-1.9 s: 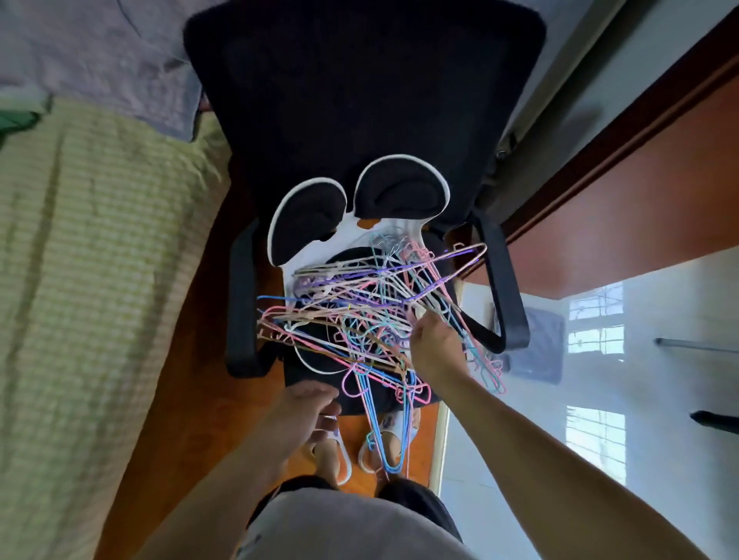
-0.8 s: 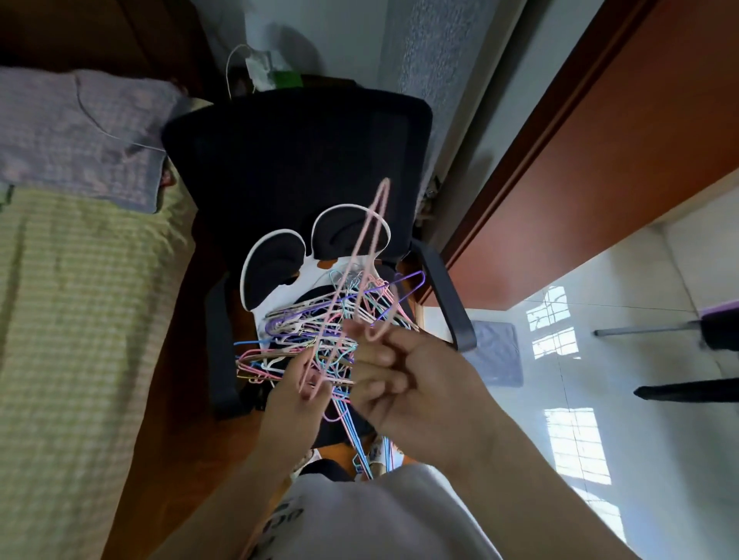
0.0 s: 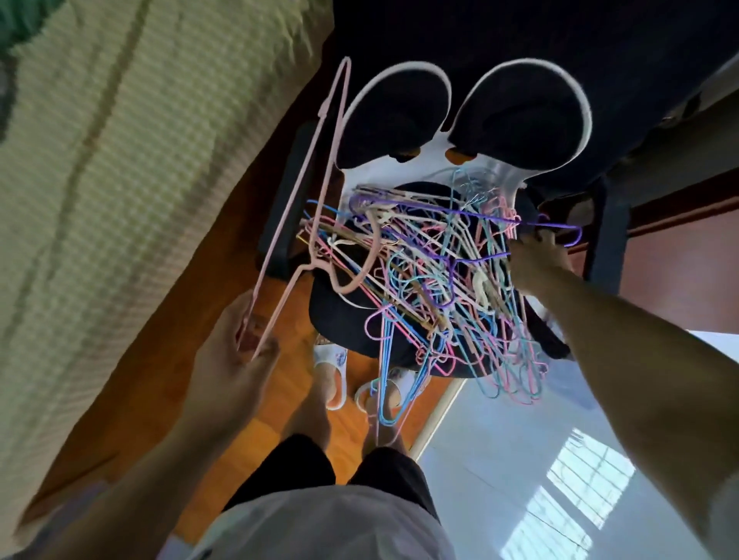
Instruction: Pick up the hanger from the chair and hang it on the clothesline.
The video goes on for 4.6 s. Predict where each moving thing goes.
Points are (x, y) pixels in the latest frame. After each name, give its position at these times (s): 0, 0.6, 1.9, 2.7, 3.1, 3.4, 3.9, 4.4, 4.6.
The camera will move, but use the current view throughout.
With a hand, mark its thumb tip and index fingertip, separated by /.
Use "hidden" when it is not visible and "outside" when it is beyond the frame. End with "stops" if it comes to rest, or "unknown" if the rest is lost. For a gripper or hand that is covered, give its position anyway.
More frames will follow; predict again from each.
pale pink hanger: (305, 214) (364, 150) (313, 25) (298, 64) outside hidden hidden hidden hidden
purple hanger: (462, 231) (434, 229) (425, 308) (500, 290) outside outside hidden hidden hidden
left hand: (281, 334)/(262, 291) (317, 291)/(310, 246) (282, 223)/(287, 196) (234, 235)/(257, 180) outside/(575, 528) outside unknown
right hand: (527, 272)/(523, 252) (506, 255)/(509, 258) (498, 418)/(471, 365) (479, 400)/(473, 383) outside outside unknown

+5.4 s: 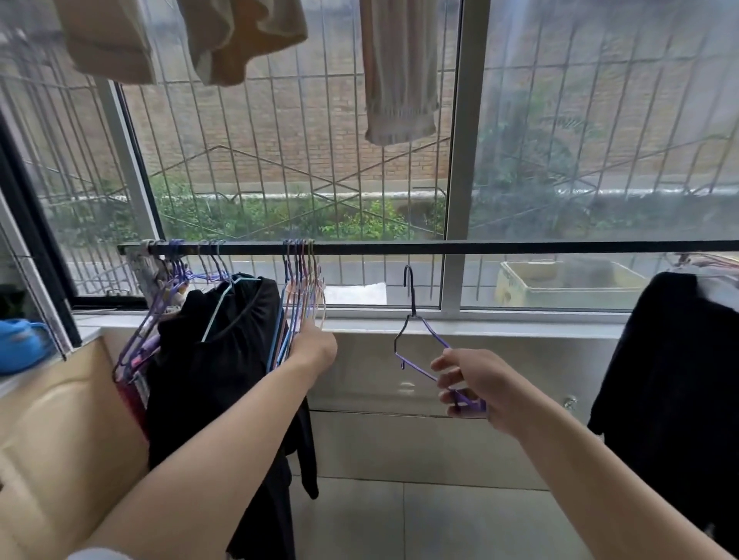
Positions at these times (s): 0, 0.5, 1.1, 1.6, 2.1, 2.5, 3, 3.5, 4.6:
pale pink hanger: (316, 303) (307, 323) (307, 323) hidden hidden hidden hidden hidden hidden
purple hanger: (427, 349) (359, 290) (308, 306) (321, 311) hidden hidden hidden hidden hidden
left hand: (319, 334)/(307, 314) (255, 348)/(262, 344) (210, 381)/(215, 374) (196, 444)/(201, 436) unknown
right hand: (444, 358)/(432, 372) (358, 313)/(349, 323) (309, 336)/(304, 350) (255, 368)/(258, 352) outside unknown

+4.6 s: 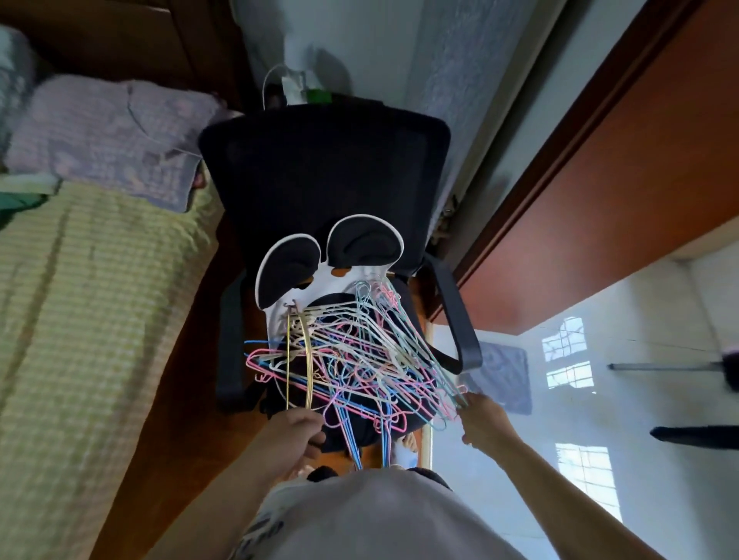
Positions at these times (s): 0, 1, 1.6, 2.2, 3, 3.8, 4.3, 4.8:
light teal hanger: (416, 346) (412, 333) (428, 333) (398, 305) (409, 329) (389, 374) (378, 387) (389, 398)
left hand: (317, 420)/(325, 426) (288, 438)/(296, 444) (301, 403)/(311, 404) (304, 403)/(310, 408) (302, 383)/(308, 386) (278, 419)/(281, 421) (252, 443)/(256, 442) (255, 452)/(260, 451)
right hand: (464, 409)/(457, 404) (459, 353)/(457, 344) (492, 390)/(475, 355) (472, 315)/(450, 298) (487, 321)/(453, 305) (466, 371)/(435, 342) (466, 392)/(432, 358) (478, 416)/(450, 375)

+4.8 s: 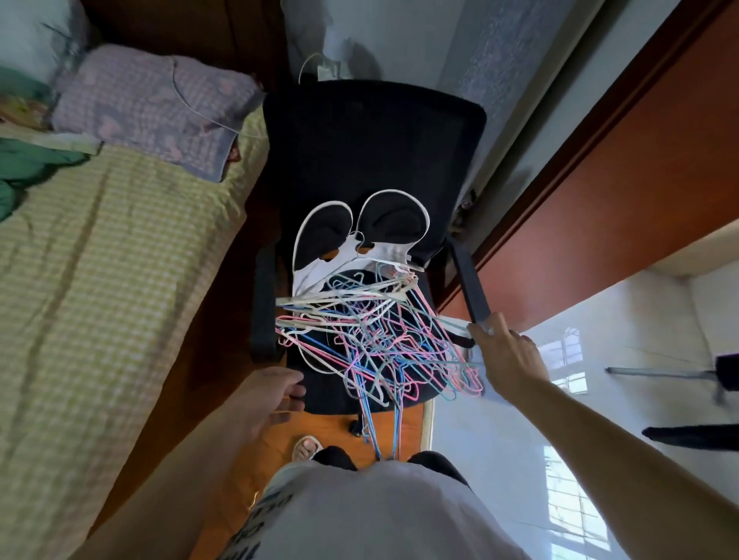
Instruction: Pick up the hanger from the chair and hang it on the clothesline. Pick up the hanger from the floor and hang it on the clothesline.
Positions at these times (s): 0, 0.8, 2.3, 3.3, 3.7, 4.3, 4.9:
light teal hanger: (418, 344) (417, 366) outside (164, 510) (161, 510) outside outside
gold metal hanger: hidden (248, 512) (248, 512) (248, 512) (248, 520) outside outside
left hand: (300, 376)/(302, 378) (296, 460)/(299, 459) outside (148, 551)/(149, 530) (151, 538)/(153, 523) outside outside
right hand: (498, 365)/(474, 329) (473, 372)/(443, 343) outside outside (252, 522)/(250, 521) outside outside

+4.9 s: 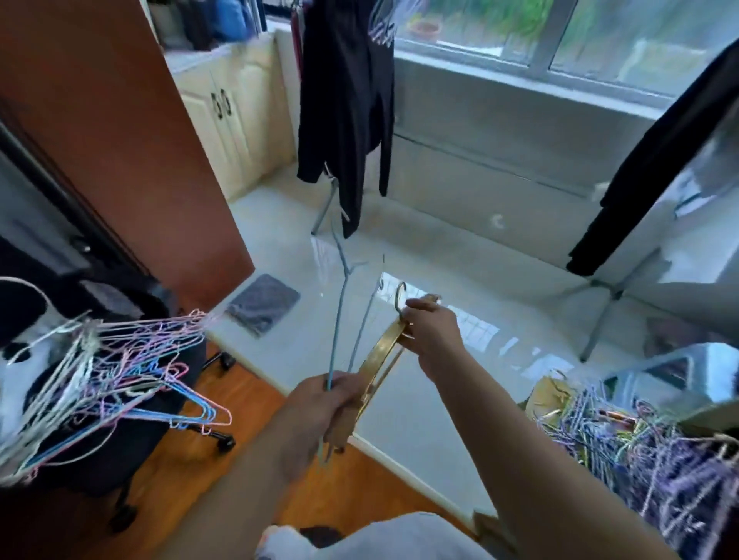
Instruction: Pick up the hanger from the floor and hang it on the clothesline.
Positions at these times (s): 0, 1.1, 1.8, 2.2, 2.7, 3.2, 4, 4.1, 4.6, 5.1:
light teal hanger: (346, 335) (392, 24) outside outside outside outside outside outside outside hidden
gold metal hanger: (381, 360) (460, 26) outside outside outside outside outside outside outside hidden
left hand: (367, 379)/(368, 397) (376, 37)/(388, 28) outside (407, 7)/(412, 12) outside outside outside outside (343, 34)/(351, 34) (235, 186)/(237, 184)
right hand: (404, 315)/(402, 304) (461, 27)/(460, 36) (455, 0)/outside outside outside/(434, 1) outside outside outside (385, 2)/(382, 6) (251, 153)/(255, 162)

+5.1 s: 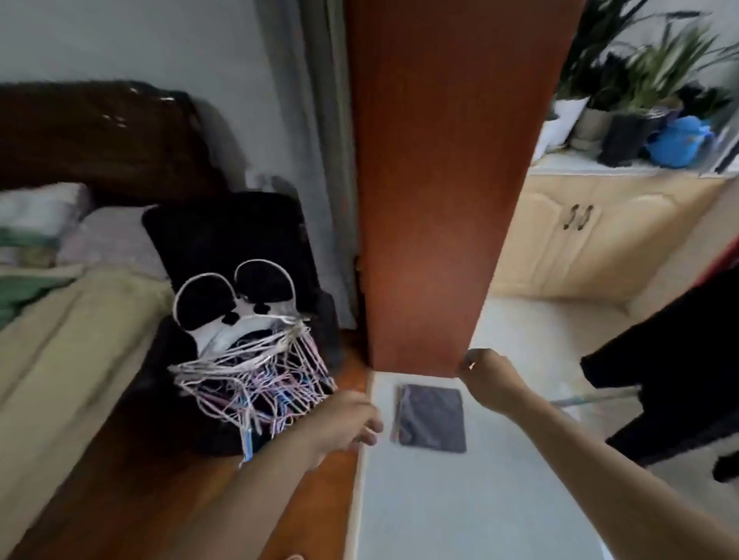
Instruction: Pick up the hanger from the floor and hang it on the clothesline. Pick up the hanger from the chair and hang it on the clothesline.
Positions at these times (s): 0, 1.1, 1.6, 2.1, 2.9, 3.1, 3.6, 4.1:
white hanger with metal hook: hidden (193, 333) (190, 341) (183, 321) (231, 278) (245, 285) (207, 295) (193, 307)
left hand: (376, 422)/(379, 424) (138, 407)/(145, 411) (156, 404)/(156, 402) (158, 394)/(158, 399) (187, 374)/(192, 376) (192, 372)/(197, 374) (199, 355)/(205, 352) (203, 365)/(199, 374)
right hand: (466, 368)/(464, 378) (260, 387)/(261, 391) (237, 367)/(230, 364) (249, 350)/(237, 344) (277, 327)/(272, 330) (284, 331)/(277, 333) (250, 344)/(247, 350) (233, 347)/(229, 351)

